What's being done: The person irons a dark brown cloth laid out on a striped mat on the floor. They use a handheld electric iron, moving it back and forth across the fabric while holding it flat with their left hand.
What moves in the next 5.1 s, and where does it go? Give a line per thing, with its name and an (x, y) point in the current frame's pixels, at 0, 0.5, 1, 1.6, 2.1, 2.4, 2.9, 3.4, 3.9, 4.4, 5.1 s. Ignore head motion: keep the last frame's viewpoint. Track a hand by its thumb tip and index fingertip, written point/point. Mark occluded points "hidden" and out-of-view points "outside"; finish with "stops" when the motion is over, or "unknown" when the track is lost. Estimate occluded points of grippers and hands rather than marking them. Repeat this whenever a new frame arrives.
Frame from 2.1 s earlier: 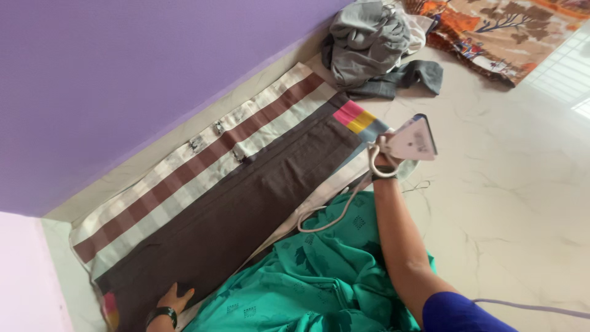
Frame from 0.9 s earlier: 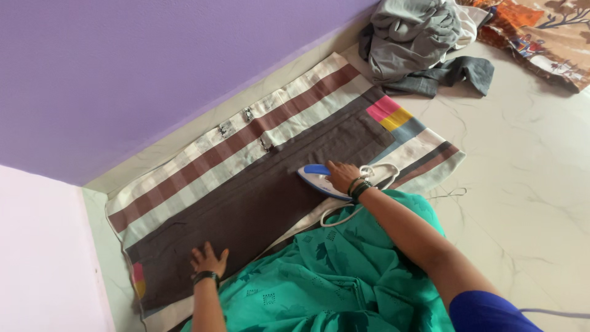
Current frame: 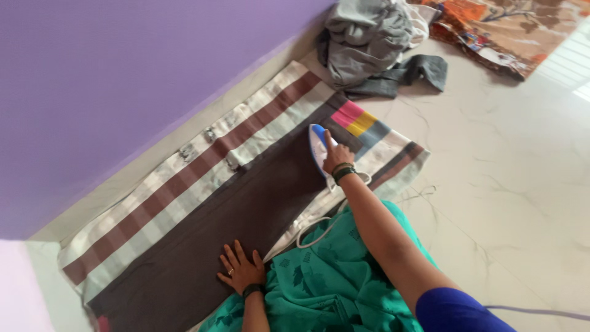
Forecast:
blue and white electric iron: (324, 152) (294, 193) (306, 167) (315, 164) (303, 166) (324, 143) (329, 153) (337, 144) (349, 141) (351, 143) (335, 152)
right hand: (326, 159)/(326, 128) (301, 202)/(286, 174) (311, 174)/(304, 148) (321, 170)/(314, 143) (312, 168)/(301, 145) (328, 148)/(326, 122) (337, 156)/(330, 130) (345, 147)/(340, 122) (361, 144)/(351, 120) (363, 143)/(352, 119) (344, 153)/(335, 127)

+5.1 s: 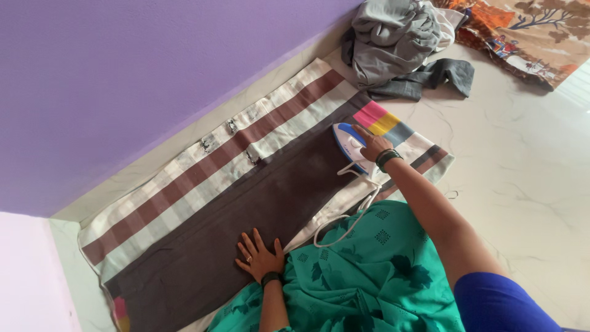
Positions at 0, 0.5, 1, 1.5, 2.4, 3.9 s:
blue and white electric iron: (354, 148) (347, 147) (341, 149) (333, 156) (319, 166) (309, 169)
right hand: (363, 150)/(355, 123) (356, 149)/(347, 123) (349, 150)/(340, 124) (342, 157)/(332, 131) (326, 166)/(316, 141) (315, 171)/(303, 146)

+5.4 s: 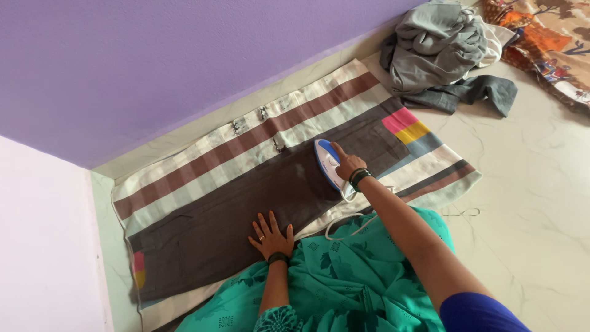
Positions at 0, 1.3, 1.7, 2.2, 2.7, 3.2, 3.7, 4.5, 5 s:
blue and white electric iron: (332, 166) (322, 179) (317, 174) (315, 177) (321, 185) (317, 183) (316, 182) (317, 183) (309, 172)
right hand: (340, 168)/(333, 141) (332, 180)/(322, 154) (325, 175)/(316, 150) (323, 179)/(314, 152) (327, 188)/(320, 160) (323, 185)/(318, 158) (322, 183)/(315, 157) (323, 183)/(316, 157) (314, 171)/(308, 146)

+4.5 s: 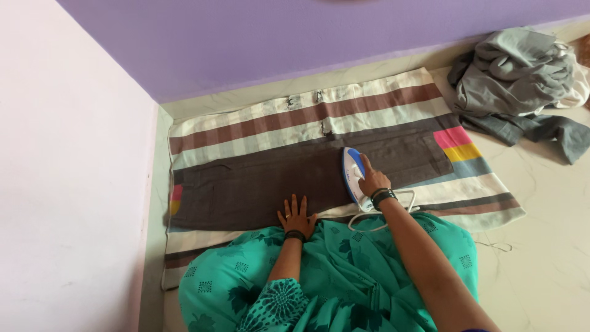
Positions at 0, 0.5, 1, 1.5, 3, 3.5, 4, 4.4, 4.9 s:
blue and white electric iron: (357, 177) (352, 165) (352, 177) (343, 167) (324, 182) (307, 162) (308, 187) (296, 166) (296, 187)
left hand: (316, 214)/(304, 196) (315, 211)/(303, 196) (316, 207)/(304, 193) (300, 209)/(277, 189) (204, 226)/(192, 211) (192, 229)/(173, 214) (173, 219)/(160, 215) (164, 219)/(160, 222) (163, 220)/(161, 222)
right hand: (362, 179)/(363, 152) (357, 165)/(359, 139) (357, 179)/(359, 151) (347, 170)/(351, 143) (329, 186)/(327, 158) (310, 164)/(311, 138) (312, 190)/(310, 163) (298, 168)/(298, 142) (300, 190)/(297, 163)

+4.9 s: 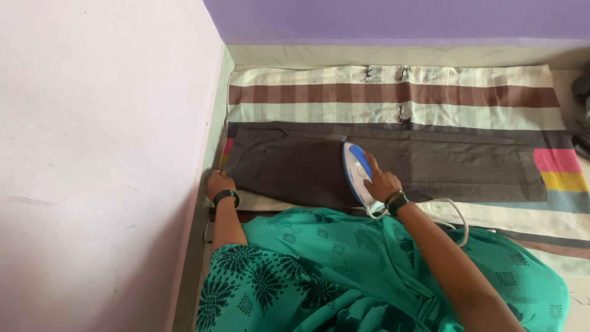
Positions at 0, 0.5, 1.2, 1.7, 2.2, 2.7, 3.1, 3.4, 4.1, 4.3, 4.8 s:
blue and white electric iron: (360, 174) (351, 154) (345, 173) (331, 148) (328, 169) (313, 148) (316, 170) (307, 161) (316, 169) (311, 166) (280, 147)
left hand: (224, 174)/(221, 175) (232, 173)/(217, 172) (232, 174)/(222, 174) (229, 173)/(220, 171) (236, 175)/(219, 175) (234, 176)/(216, 172) (232, 175)/(214, 171) (240, 186)/(215, 176) (263, 200)/(243, 183) stops
right hand: (365, 179)/(368, 150) (354, 157)/(360, 129) (350, 176)/(350, 147) (335, 153)/(338, 124) (332, 173)/(332, 145) (316, 149)/(316, 122) (320, 173)/(317, 145) (313, 164)/(309, 137) (328, 172)/(310, 150) (323, 166)/(304, 147) (290, 146)/(274, 126)

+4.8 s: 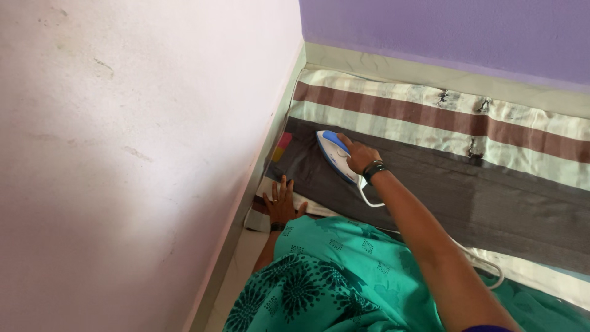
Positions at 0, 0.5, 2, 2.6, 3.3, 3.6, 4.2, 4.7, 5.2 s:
blue and white electric iron: (341, 156) (337, 151) (338, 181) (325, 182) (310, 187) (328, 200) (321, 199) (338, 203) (325, 200)
left hand: (306, 202)/(291, 181) (306, 203)/(291, 181) (306, 202)/(287, 179) (305, 200)/(285, 178) (305, 201)/(281, 178) (300, 203)/(280, 178) (289, 206)/(282, 178) stops
right hand: (351, 157)/(340, 134) (347, 153)/(336, 129) (347, 182)/(334, 157) (336, 183)/(319, 161) (324, 188)/(303, 169) (343, 202)/(318, 184) (335, 200)/(311, 184) (350, 205)/(328, 187) (338, 202)/(316, 184)

